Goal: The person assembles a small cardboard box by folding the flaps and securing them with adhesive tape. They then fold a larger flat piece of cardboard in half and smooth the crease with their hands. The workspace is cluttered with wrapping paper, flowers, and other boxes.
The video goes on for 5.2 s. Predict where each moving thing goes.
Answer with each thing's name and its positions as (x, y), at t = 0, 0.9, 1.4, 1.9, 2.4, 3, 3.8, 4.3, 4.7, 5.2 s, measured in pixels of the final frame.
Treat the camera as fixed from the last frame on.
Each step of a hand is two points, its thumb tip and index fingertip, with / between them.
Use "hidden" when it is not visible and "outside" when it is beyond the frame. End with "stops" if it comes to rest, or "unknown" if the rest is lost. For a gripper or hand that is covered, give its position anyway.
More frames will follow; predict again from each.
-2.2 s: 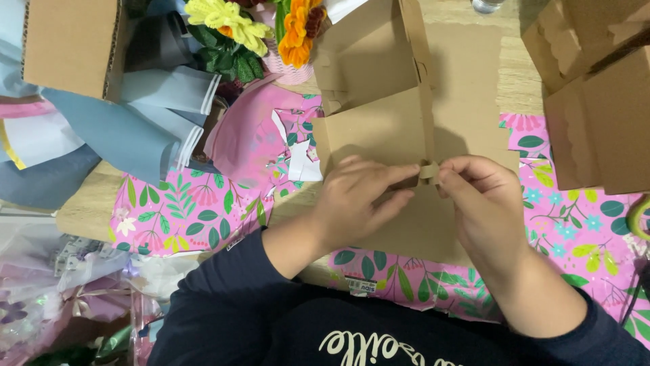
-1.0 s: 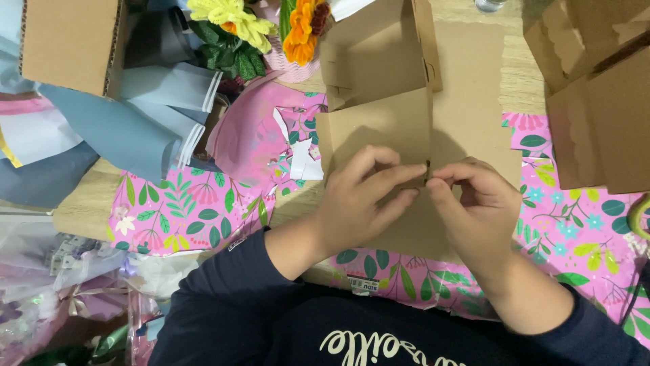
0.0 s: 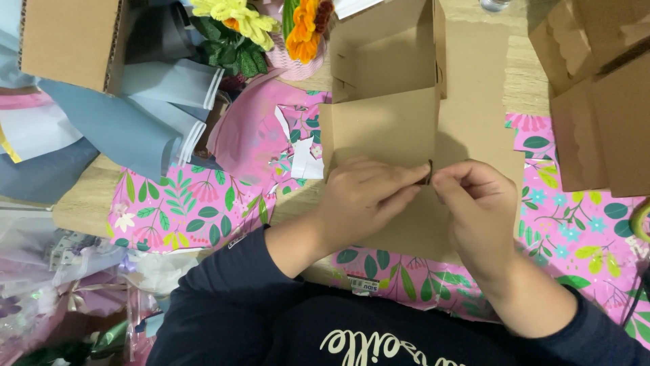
small kraft box with scalloped lid: (386, 104) (380, 93) (379, 100) (379, 98) (385, 97) (367, 105) (362, 114) (407, 93) (623, 135) (519, 103)
left hand: (414, 184)/(431, 167) (403, 165)/(414, 147) (404, 170)/(413, 162) (406, 176)/(411, 174) (411, 185)/(417, 183) (416, 189)/(422, 183) (424, 202)/(445, 184) (497, 150)/(510, 165) (481, 62)/(474, 45) (396, 79)/(392, 71)
right hand: (435, 174)/(435, 175) (406, 191)/(420, 154) (402, 193)/(432, 164) (408, 191)/(424, 167) (431, 192)/(447, 159) (402, 211)/(431, 167) (428, 208)/(447, 167) (468, 197)/(512, 144) (613, 135)/(596, 131) (408, 76)/(413, 75)

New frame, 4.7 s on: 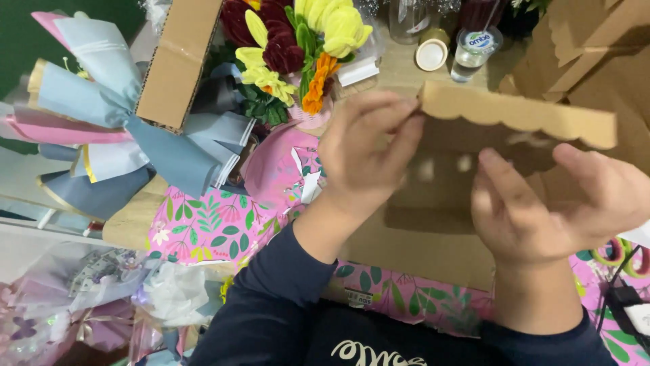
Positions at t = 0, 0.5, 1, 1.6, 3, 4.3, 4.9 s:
small kraft box with scalloped lid: (498, 153) (472, 146) (465, 138) (461, 150) (436, 126) (448, 171) (445, 170)
left hand: (415, 113)/(408, 103) (384, 129)/(381, 123) (376, 132)/(378, 119) (377, 136)/(376, 126) (362, 150)/(355, 146) (350, 171)/(353, 176) (349, 170)/(347, 181)
right hand: (503, 156)/(489, 152) (391, 126)/(396, 126) (398, 122)/(393, 125) (395, 126)/(399, 133) (373, 161)/(376, 153) (386, 188)/(384, 181) (376, 188)/(375, 173)

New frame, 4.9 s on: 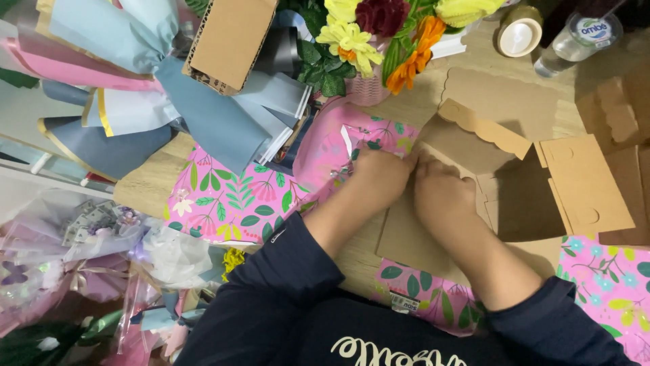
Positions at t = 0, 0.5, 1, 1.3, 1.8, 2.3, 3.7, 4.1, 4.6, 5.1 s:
small kraft box with scalloped lid: (520, 178) (514, 160) (515, 149) (530, 148) (491, 135) (497, 179) (456, 174) (462, 174) (457, 181) (449, 189)
left hand: (406, 162)/(401, 173) (395, 166)/(404, 169) (415, 146)/(406, 123) (432, 165)/(433, 115) (429, 154)/(416, 146) (442, 173)/(441, 155) (434, 153)/(429, 127) (452, 161)/(443, 124) (443, 159)/(441, 140) (439, 154)/(437, 136)
right hand: (429, 185)/(427, 166) (435, 186)/(425, 151) (446, 181)/(428, 155) (434, 189)/(444, 168) (469, 197)/(457, 195) (630, 203)/(583, 154) (522, 164)/(523, 148) (533, 160)/(532, 144) (524, 164)/(520, 155) (527, 161)/(512, 162)

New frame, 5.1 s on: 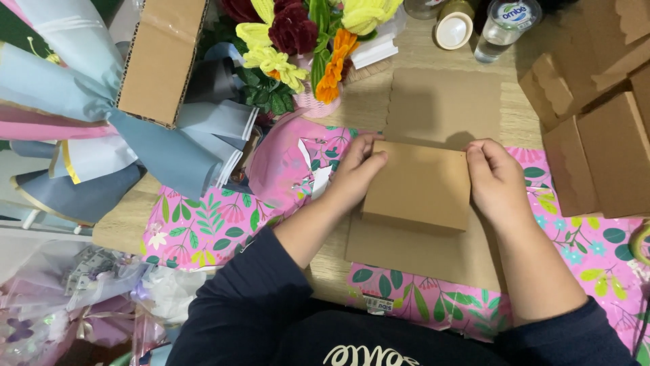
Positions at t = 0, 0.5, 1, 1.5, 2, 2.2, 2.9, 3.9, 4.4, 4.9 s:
small kraft box with scalloped lid: (418, 186) (415, 185) (398, 186) outside outside outside outside stops
flat die-cut cardboard sheet: (425, 242) (425, 242) (425, 242) (425, 242) (425, 242) (425, 242) (426, 183) (437, 185) (438, 183) (437, 178)
left hand: (390, 155)/(389, 138) (382, 155)/(391, 138) (362, 149)/(373, 134) outside outside outside (394, 245)/(413, 180) (382, 292)/(424, 207) (385, 288)/(424, 207) (389, 254)/(403, 231)
right hand: (475, 149)/(462, 152) (469, 147)/(451, 146) (431, 262)/(459, 173) unknown

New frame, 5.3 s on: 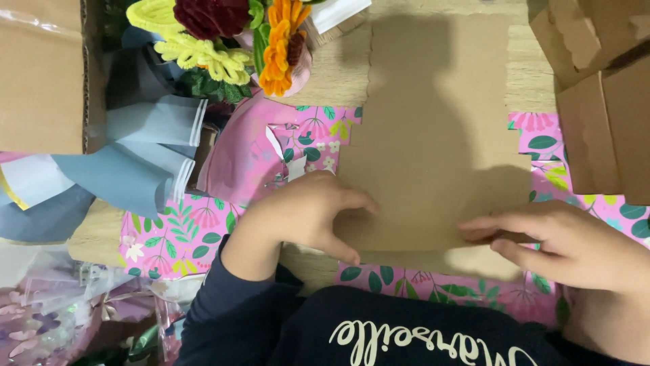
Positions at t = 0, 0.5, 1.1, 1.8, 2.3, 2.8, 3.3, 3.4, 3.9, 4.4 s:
flat die-cut cardboard sheet: (435, 142) (435, 131) (440, 134) (449, 136) (447, 143) (440, 155) (439, 158) (440, 157) (435, 156) (441, 155)
left hand: (355, 263)/(374, 216) (363, 196)/(337, 191) (366, 188)/(360, 161) (430, 254)/(451, 200) (442, 202)/(437, 158) (448, 202)/(434, 151) (440, 208)/(431, 150) (439, 205)/(430, 150) (435, 206)/(408, 148) (437, 206)/(430, 153)
right hand: (499, 245)/(465, 233) (503, 204)/(488, 193) (491, 179)/(503, 191) (446, 211)/(442, 160) (424, 222)/(431, 161) (421, 217)/(431, 159) (422, 219)/(431, 163) (419, 222)/(431, 163) (420, 232)/(445, 169) (428, 236)/(439, 174)

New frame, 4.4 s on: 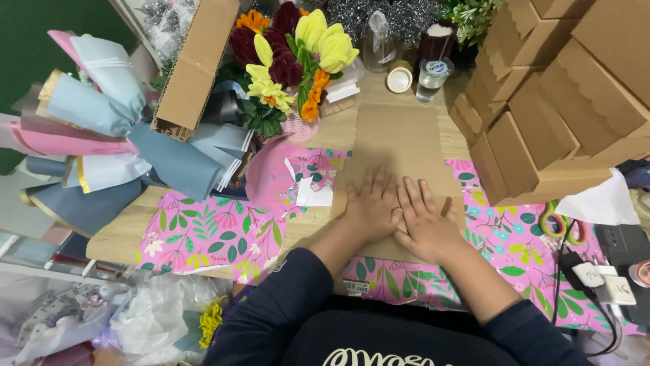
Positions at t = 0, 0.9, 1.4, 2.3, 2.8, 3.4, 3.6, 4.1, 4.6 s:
left hand: (399, 211)/(393, 179) (393, 230)/(384, 197) (375, 230)/(361, 194) (374, 246)/(377, 213) (367, 244)/(362, 211) (390, 190)/(383, 197) (382, 189)/(378, 197) (341, 208)/(347, 206) (341, 208)/(342, 200)
right hand: (394, 231)/(399, 189) (387, 241)/(386, 202) (406, 236)/(414, 201) (412, 249)/(414, 215) (430, 257)/(445, 219) (403, 206)/(406, 214) (405, 205)/(408, 212) (460, 212)/(463, 213) (467, 220)/(469, 215)

